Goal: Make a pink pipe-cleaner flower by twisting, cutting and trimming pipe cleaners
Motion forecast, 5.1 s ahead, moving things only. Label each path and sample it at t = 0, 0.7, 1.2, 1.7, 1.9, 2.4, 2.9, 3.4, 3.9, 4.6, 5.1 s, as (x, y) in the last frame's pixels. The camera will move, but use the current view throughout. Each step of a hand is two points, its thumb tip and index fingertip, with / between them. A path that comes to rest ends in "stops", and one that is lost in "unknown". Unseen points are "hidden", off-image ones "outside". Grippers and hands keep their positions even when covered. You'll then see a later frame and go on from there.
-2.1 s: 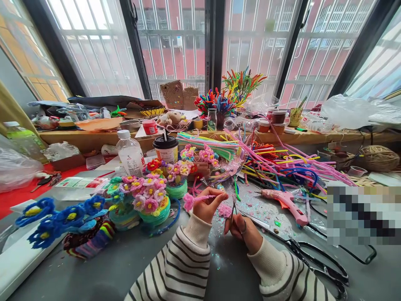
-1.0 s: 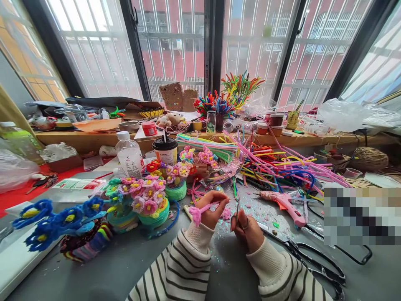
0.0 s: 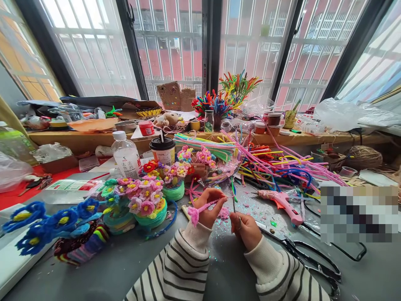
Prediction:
pink pipe-cleaner flower: (199, 212) (198, 173) (213, 177) (219, 179) (216, 178) (214, 179) (220, 179) (229, 184) (236, 189) (236, 188) (233, 189)
small metal scissors: (235, 210) (235, 212) (234, 215) (235, 219) (234, 217) (235, 216) (234, 213) stops
left hand: (226, 199)/(222, 194) (212, 189)/(212, 189) (220, 194)/(222, 197) (225, 198)/(228, 198) (222, 195)/(224, 196) (223, 195)/(222, 194) (226, 198)/(222, 197) (229, 203)/(222, 190) (234, 211)/(228, 195) (232, 209)/(229, 210) (233, 210)/(229, 212)
right hand: (231, 213)/(233, 232) (238, 210)/(234, 235) (238, 211)/(230, 238) (240, 210)/(233, 240) (240, 210)/(233, 239) (239, 208)/(235, 234) (235, 211)/(229, 234) (231, 220)/(226, 236) (232, 219)/(229, 234) (228, 219)/(229, 234) (226, 220)/(227, 230)

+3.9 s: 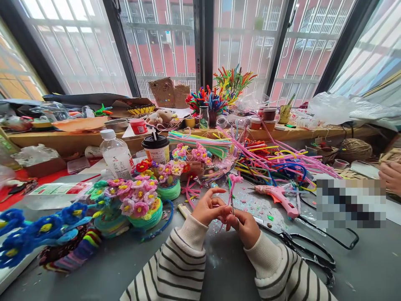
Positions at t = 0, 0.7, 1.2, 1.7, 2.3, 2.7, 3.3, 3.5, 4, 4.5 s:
pink pipe-cleaner flower: (233, 186) (233, 185) (230, 186) (229, 188) (229, 189) (228, 189) (225, 190) stops
left hand: (232, 208)/(225, 192) (230, 206)/(226, 207) (231, 207)/(227, 209) (229, 204)/(225, 205) (230, 206)/(226, 206) (231, 205)/(227, 206) (230, 202)/(226, 206) stops

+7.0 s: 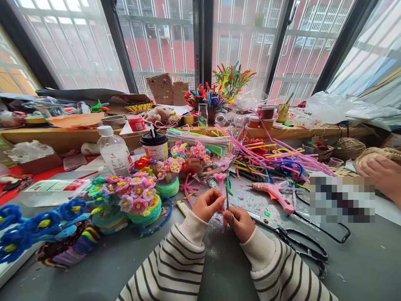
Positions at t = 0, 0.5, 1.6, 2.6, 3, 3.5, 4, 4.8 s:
pink pipe-cleaner flower: (221, 184) (222, 181) (229, 178) (224, 176) (228, 178) (226, 179) stops
small metal scissors: (227, 204) (226, 212) (230, 209) (229, 208) (230, 206) stops

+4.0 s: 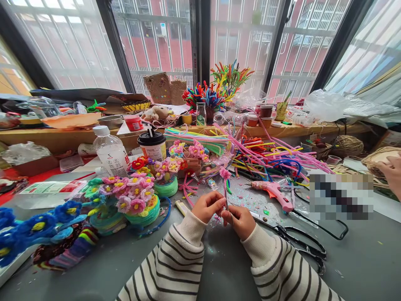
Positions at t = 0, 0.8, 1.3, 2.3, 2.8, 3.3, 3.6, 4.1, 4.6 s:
pink pipe-cleaner flower: (224, 181) (224, 180) (224, 180) (222, 186) (223, 187) (219, 188) (223, 188) stops
right hand: (221, 212)/(224, 226) (224, 209)/(227, 229) (221, 209)/(231, 225) (219, 213)/(228, 227) (228, 210)/(223, 231) (225, 210)/(224, 230) (231, 204)/(223, 229) (232, 201)/(225, 227) (233, 199)/(226, 226)

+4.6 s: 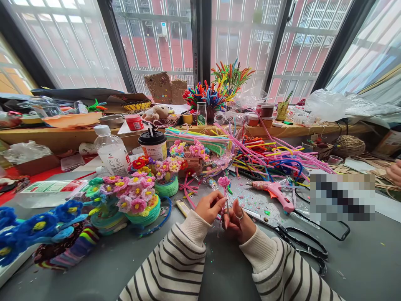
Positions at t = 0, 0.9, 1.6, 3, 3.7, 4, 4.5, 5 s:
right hand: (234, 200)/(227, 226) (229, 207)/(227, 228) (221, 211)/(226, 229) (218, 214)/(226, 229) (218, 216)/(229, 229) (220, 216)/(226, 231) (224, 213)/(226, 232) (226, 213)/(226, 233)

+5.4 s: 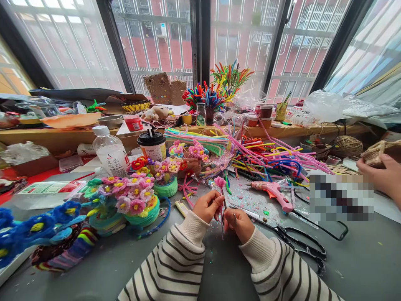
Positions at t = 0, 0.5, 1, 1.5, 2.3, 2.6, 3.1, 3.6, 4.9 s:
pink pipe-cleaner flower: (221, 188) (221, 187) (219, 187) (216, 183) (214, 183) (210, 183) stops
small metal scissors: (226, 207) (226, 207) (225, 205) (226, 203) (230, 203) (230, 203) (221, 216) (218, 218) (218, 215)
left hand: (225, 197)/(221, 206) (223, 196)/(219, 205) (222, 195)/(220, 204) (218, 191)/(216, 201) (219, 191)/(217, 196) (214, 188)/(214, 189) (212, 188)/(212, 190) stops
right hand: (226, 211)/(226, 232) (226, 212)/(225, 232) (222, 211)/(227, 230) (227, 209)/(225, 231) (219, 211)/(216, 218) (218, 211)/(216, 219) (221, 225)/(216, 240) (210, 233)/(226, 239) (210, 228)/(227, 235)

